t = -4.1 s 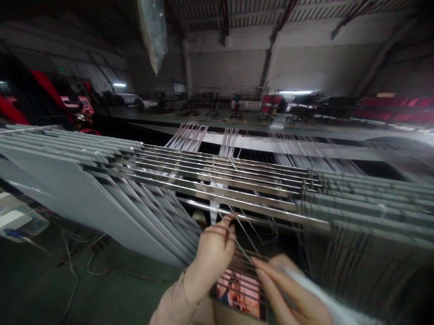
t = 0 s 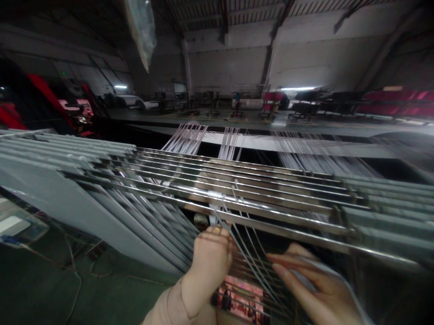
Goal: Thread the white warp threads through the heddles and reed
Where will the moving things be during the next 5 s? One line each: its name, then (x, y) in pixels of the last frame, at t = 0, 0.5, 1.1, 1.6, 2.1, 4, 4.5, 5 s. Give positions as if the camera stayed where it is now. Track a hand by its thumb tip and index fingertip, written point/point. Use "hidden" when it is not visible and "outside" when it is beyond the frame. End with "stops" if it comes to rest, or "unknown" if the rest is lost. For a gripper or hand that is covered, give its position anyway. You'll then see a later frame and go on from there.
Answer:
bundle of white warp threads: (313, 265) (315, 266) (314, 266) (315, 268) (319, 268) (323, 284) (327, 296) (288, 276)
left hand: (222, 239)/(225, 239) (220, 232)/(222, 226) (220, 236)/(223, 230) (224, 239)/(226, 239) (233, 245)/(239, 251) (228, 231)/(235, 229) (235, 259)/(235, 242) (243, 294)/(262, 305)
right hand: (276, 266)/(266, 261) (276, 268)/(268, 262) (276, 268)/(268, 264) (276, 272)/(267, 264) (283, 273)/(271, 263) (286, 293)/(270, 279) (272, 291)/(264, 284) (262, 281)/(253, 280)

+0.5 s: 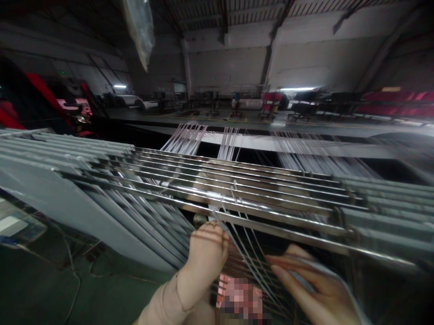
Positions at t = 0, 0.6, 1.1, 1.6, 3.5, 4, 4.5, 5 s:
bundle of white warp threads: (313, 266) (312, 267) (313, 268) (318, 268) (322, 284) (326, 297) (287, 276) (323, 302)
left hand: (219, 232)/(221, 226) (219, 236)/(222, 230) (223, 240)/(225, 240) (232, 246)/(238, 252) (228, 232)/(234, 230) (234, 259)/(234, 242) (242, 295)/(261, 306) (215, 236)/(218, 223)
right hand: (275, 268)/(266, 262) (275, 268)/(267, 264) (275, 272)/(266, 265) (282, 274)/(270, 263) (285, 294)/(269, 279) (271, 291)/(262, 285) (261, 281)/(252, 281) (281, 301)/(266, 274)

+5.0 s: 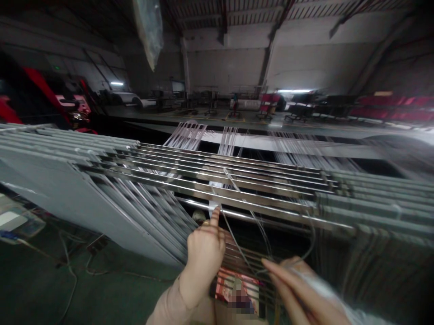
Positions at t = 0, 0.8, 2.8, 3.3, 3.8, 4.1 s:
bundle of white warp threads: (313, 283) (312, 277) hidden (274, 291) (331, 265) (312, 259)
thin yellow wooden stick: (278, 312) (278, 312) hidden (188, 276) (286, 299) hidden
left hand: (215, 229)/(217, 218) (230, 226)/(237, 219) unknown
right hand: (276, 285)/(263, 262) (269, 278)/(256, 260) unknown

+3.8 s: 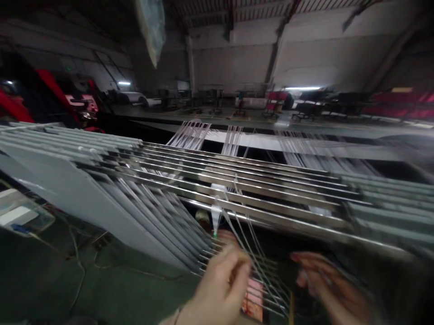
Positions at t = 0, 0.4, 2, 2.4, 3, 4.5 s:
bundle of white warp threads: (342, 275) (322, 267) (302, 286) (306, 282) (311, 275) (292, 252)
left hand: (239, 253)/(249, 248) (236, 228)/(242, 224) (214, 270)/(221, 255) (214, 272)/(212, 254) (232, 291)/(221, 263) (234, 227)/(238, 226)
right hand: (303, 265)/(294, 260) (284, 267)/(275, 260) (277, 277)/(276, 277) unknown

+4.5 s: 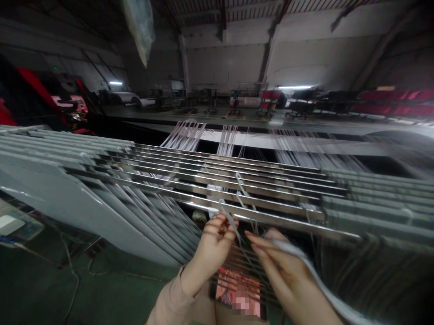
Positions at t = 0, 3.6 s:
bundle of white warp threads: (288, 248) (292, 288)
left hand: (231, 227)/(235, 225) (243, 267)/(243, 257)
right hand: (260, 255)/(248, 238) (258, 293)/(250, 282)

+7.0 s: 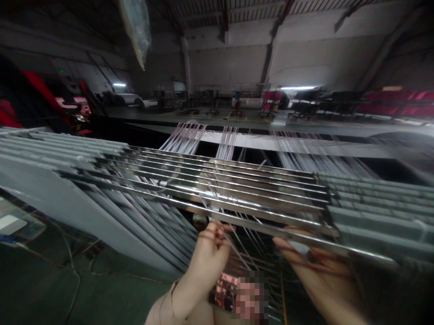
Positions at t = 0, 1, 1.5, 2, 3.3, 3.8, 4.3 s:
bundle of white warp threads: (302, 246) (292, 257) (298, 268) (292, 276) hidden (296, 247) (296, 245)
left hand: (226, 238)/(230, 234) (227, 244)/(232, 238) (224, 268)/(222, 242) (216, 271)/(221, 267) (240, 261)/(252, 264) (219, 236)/(225, 232) unknown
right hand: (285, 241)/(273, 236) (262, 248)/(260, 248) (275, 256)/(270, 253) (286, 259)/(278, 256) unknown

